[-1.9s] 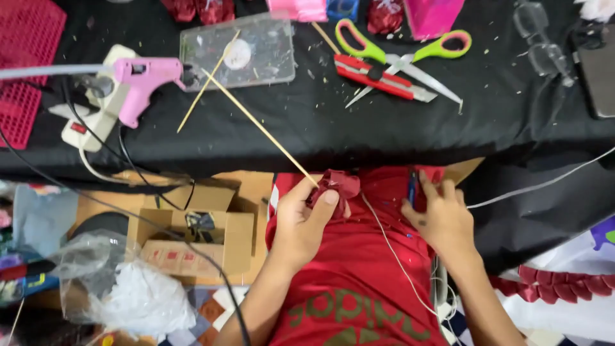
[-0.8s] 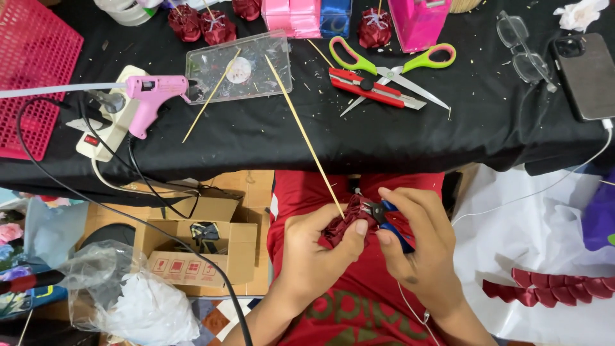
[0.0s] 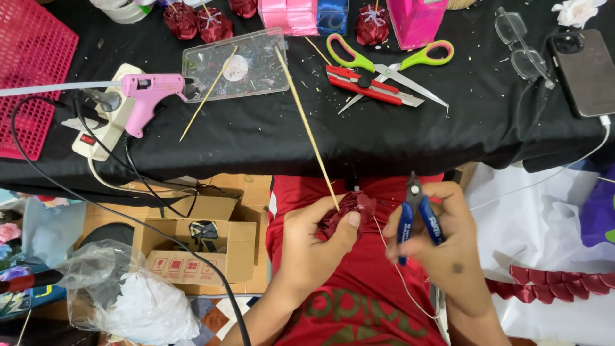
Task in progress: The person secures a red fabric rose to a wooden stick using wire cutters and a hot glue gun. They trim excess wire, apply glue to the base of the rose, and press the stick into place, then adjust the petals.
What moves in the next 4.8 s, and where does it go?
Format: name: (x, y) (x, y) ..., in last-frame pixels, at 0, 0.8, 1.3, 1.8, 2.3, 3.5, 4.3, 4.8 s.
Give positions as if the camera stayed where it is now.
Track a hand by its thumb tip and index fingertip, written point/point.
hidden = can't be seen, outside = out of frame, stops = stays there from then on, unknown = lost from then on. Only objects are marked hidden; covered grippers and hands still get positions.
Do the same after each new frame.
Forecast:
red fabric rose on a wooden stick: (344, 211) (340, 208) (317, 201) (330, 202) (332, 216) (346, 229) stops
blue-handled wire cutters: (416, 211) (393, 220) (354, 218) (387, 217) (384, 218) (395, 225) stops
left hand: (353, 214)/(359, 212) (354, 204)/(353, 196) (321, 195)/(325, 187) (324, 194)/(337, 184) (348, 207)/(348, 203) (364, 218)/(364, 222) (358, 214)/(359, 218) (360, 219)/(363, 220)
right hand: (398, 245)/(416, 203) (393, 230)/(392, 197) (356, 234)/(338, 192) (382, 233)/(377, 189) (377, 231)/(384, 188) (387, 240)/(382, 220) (380, 234)/(381, 204) (383, 240)/(382, 221)

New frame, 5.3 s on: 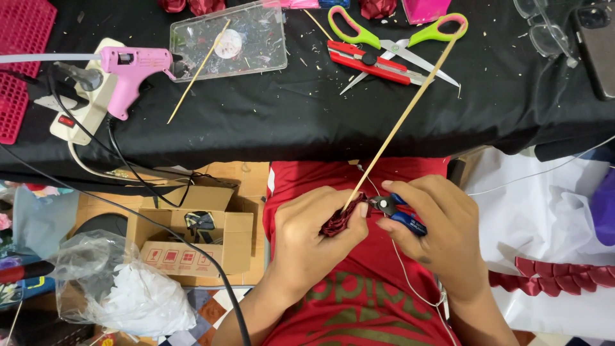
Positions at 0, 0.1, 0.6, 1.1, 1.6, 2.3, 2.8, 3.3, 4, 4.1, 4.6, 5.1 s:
red fabric rose on a wooden stick: (341, 216) (341, 216) (341, 215) (340, 214) (341, 215) (337, 215) (342, 217) (345, 220) (330, 230) stops
blue-handled wire cutters: (397, 210) (397, 210) (403, 209) (400, 209) (399, 211) (378, 211) (395, 209) (394, 213) (399, 231) (401, 233) (403, 237) (398, 241)
left hand: (359, 201)/(358, 210) (358, 201)/(359, 209) (362, 204)/(363, 205) (360, 201)/(361, 203) (362, 202)/(363, 204) (357, 201)/(359, 202) (361, 201)/(361, 207) (364, 206)/(367, 210) (357, 229)/(362, 235) (359, 236)/(361, 245) (365, 241)/(361, 252) (363, 240)/(362, 247)
right hand: (382, 222)/(388, 186) (381, 221)/(389, 185) (387, 221)/(394, 184) (382, 220)/(391, 183) (385, 228)/(388, 192) (384, 221)/(362, 213) (379, 220)/(383, 186) (388, 225)/(379, 211) (380, 252)/(383, 203) (384, 256)/(383, 206) (386, 258)/(380, 211) (382, 262)/(391, 226)

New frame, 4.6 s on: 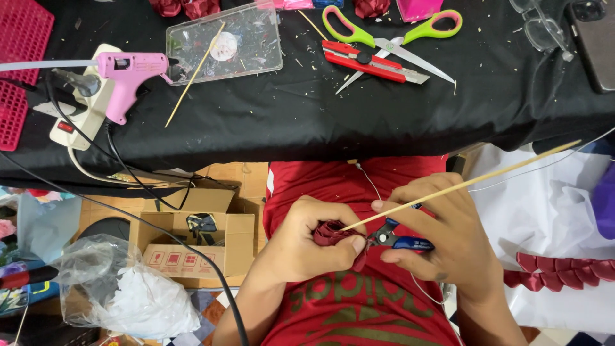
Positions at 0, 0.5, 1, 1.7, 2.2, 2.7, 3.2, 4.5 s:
red fabric rose on a wooden stick: (331, 234) (329, 233) (323, 224) (333, 219) (332, 222) (324, 207) (323, 208) (325, 213)
blue-handled wire cutters: (400, 235) (395, 239) (442, 197) (399, 211) (394, 214) (425, 202) (384, 209) (386, 212)
left hand: (362, 239)/(358, 250) (360, 238)/(359, 246) (353, 217)/(356, 223) (364, 212)/(358, 212) (363, 213)/(361, 210) (350, 201)/(353, 196) (350, 199)/(351, 197) (355, 205)/(355, 208)
right hand: (383, 256)/(377, 209) (379, 260)/(388, 224) (444, 212)/(415, 185) (377, 220)/(393, 182) (376, 223)/(388, 192) (416, 218)/(405, 181) (377, 222)/(363, 190) (381, 224)/(362, 203)

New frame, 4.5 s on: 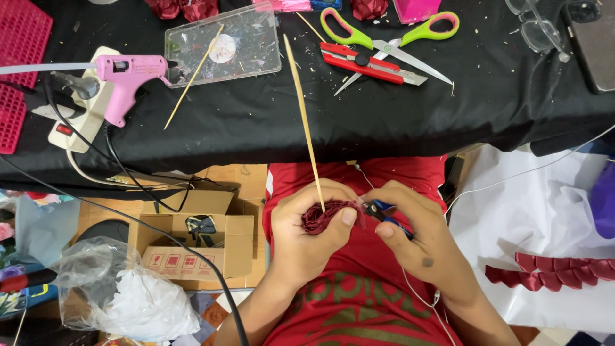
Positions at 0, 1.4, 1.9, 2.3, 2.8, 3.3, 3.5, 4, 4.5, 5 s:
red fabric rose on a wooden stick: (324, 214) (320, 209) (329, 211) (329, 213) (329, 214) (330, 215) (330, 215) (331, 222) (330, 228) (347, 226)
blue-handled wire cutters: (384, 212) (427, 200) (401, 211) (393, 214) (393, 216) (393, 215) (392, 215) (387, 227) (378, 231) (422, 219)
left hand: (353, 206)/(353, 209) (354, 203)/(357, 204) (356, 202)/(353, 202) (357, 206)/(355, 203) (358, 208)/(356, 204) (358, 209)/(356, 206) (358, 209)/(355, 206) (360, 216)/(354, 217) (351, 219)/(350, 224) (374, 223)/(380, 215)
right hand: (380, 225)/(360, 204) (450, 200)/(399, 192) (382, 218)/(381, 186) (375, 222)/(373, 191) (373, 228)/(371, 201) (373, 225)/(374, 198) (370, 224)/(378, 197) (366, 229)/(377, 221) (359, 238)/(367, 218) (418, 238)/(397, 202)

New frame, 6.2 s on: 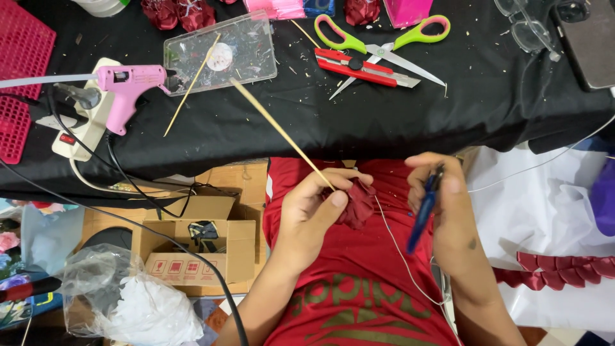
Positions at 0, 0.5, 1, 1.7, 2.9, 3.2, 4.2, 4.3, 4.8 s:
red fabric rose on a wooden stick: (353, 202) (365, 220) (347, 219) (357, 207) (368, 208) (367, 189) (281, 107) stops
blue-handled wire cutters: (426, 202) (408, 201) (388, 209) (428, 190) (540, 98) (459, 52) (472, 65) stops
left hand: (343, 192)/(350, 190) (372, 208)/(379, 213) (354, 204)/(361, 212) (335, 176)/(352, 178) (340, 195)/(344, 189) (344, 178)/(345, 165) (306, 139)/(292, 109) (307, 139)/(294, 107) (318, 142)/(298, 97)
right hand: (451, 176)/(411, 167) (418, 182)/(404, 178) (457, 166)/(408, 175) (434, 185)/(414, 179) (523, 110)/(550, 85) (443, 61)/(467, 28) (286, 100)/(272, 90) (291, 99)/(281, 91) (277, 92)/(248, 72)

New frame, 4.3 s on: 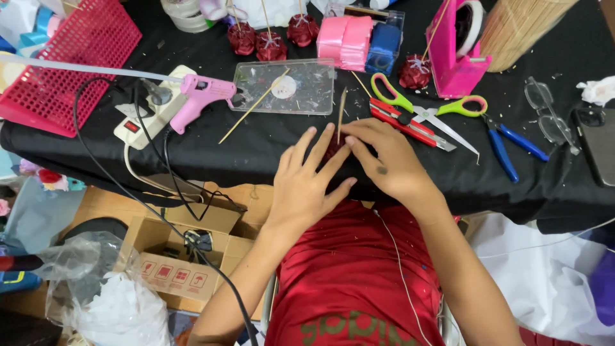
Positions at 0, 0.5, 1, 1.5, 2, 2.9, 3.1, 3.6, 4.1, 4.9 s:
red fabric rose on a wooden stick: (335, 146) (341, 147) (342, 150) (341, 151) (343, 151) (353, 159) (385, 199) (412, 253) (428, 292) (421, 286)
left hand: (352, 176)/(350, 146) (358, 180)/(354, 138) (353, 183)/(360, 144) (351, 185)/(361, 145) (351, 185)/(360, 145) (359, 190)/(349, 135) (373, 227)/(377, 170) (424, 275)/(426, 236) (429, 313)/(441, 276) (423, 303)/(432, 265)
right hand: (349, 139)/(339, 130) (349, 132)/(331, 111) (349, 123)/(330, 106) (347, 123)/(327, 108) (349, 126)/(328, 99) (381, 170)/(383, 131) (403, 211)/(412, 166) (446, 274)/(432, 259) (409, 267)/(406, 265) (405, 290)/(399, 257)

